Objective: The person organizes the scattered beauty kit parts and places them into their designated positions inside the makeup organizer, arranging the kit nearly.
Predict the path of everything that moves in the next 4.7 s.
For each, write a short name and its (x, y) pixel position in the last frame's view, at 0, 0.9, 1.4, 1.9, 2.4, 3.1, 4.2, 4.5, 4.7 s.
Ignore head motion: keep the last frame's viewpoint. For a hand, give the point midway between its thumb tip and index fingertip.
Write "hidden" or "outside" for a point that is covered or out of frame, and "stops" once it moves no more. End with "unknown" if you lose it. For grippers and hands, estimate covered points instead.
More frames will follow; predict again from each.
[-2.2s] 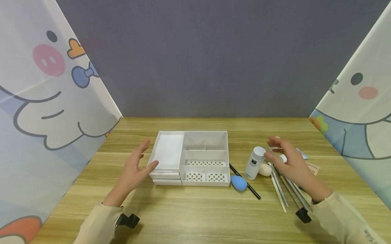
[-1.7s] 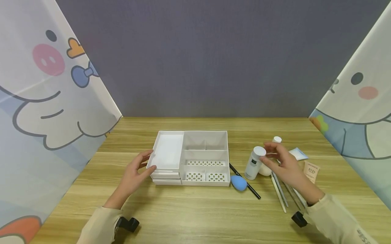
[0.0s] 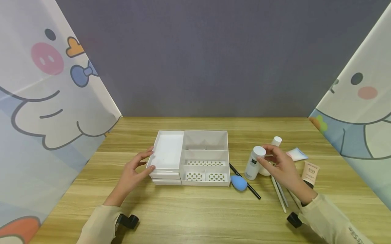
white bottle with dark label: (255, 162) (252, 149) (246, 141) (236, 136) (223, 132) (208, 132) (192, 134) stops
right hand: (262, 155) (260, 140) (254, 130) (241, 125) (229, 122) (210, 121) (192, 125) (191, 128) (190, 130)

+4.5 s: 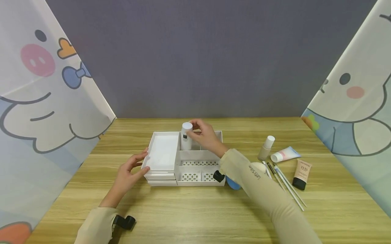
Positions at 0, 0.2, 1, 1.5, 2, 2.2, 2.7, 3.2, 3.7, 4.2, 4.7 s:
right hand: (186, 129) (185, 131) (183, 136) (183, 136) (186, 133) (189, 133) (205, 130) (218, 131) (234, 130) (254, 129) (270, 131)

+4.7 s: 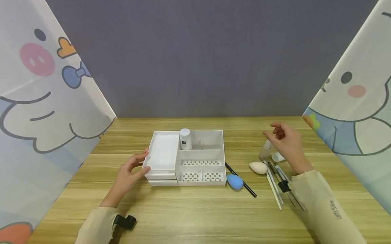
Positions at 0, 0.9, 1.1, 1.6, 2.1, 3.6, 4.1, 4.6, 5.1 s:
small beige bottle with white cap: (267, 148) (267, 148) (266, 148) (263, 145) (258, 142) (239, 136) (231, 133) (221, 131) (211, 128)
right hand: (271, 131) (270, 139) (269, 139) (267, 137) (264, 133) (244, 124) (236, 120) (224, 118) (213, 117)

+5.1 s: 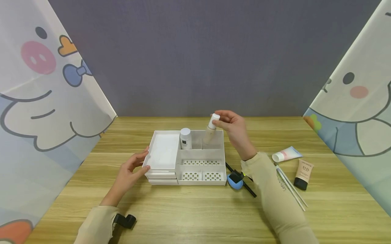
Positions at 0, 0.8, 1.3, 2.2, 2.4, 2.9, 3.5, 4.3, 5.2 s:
small beige bottle with white cap: (211, 128) (199, 133) (198, 136) (197, 140) stops
right hand: (214, 117) (199, 123) (197, 125) (195, 132) (195, 134) stops

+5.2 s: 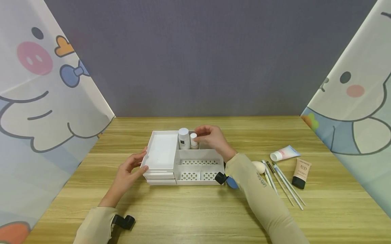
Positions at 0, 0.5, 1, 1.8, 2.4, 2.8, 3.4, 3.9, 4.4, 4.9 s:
right hand: (193, 136) (202, 134) (223, 130) (253, 129) (275, 134) (285, 139) (294, 148) (295, 148) (290, 147) (284, 146)

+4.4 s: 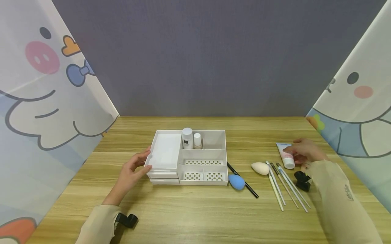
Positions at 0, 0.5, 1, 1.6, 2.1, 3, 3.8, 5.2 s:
white, pink and blue cream tube: (286, 155) (284, 155) (283, 151) (278, 141) (272, 135) (260, 131) (249, 129) (228, 128)
right hand: (295, 148) (289, 148) (288, 143) (284, 133) (278, 128) (267, 124) (258, 123) (235, 125)

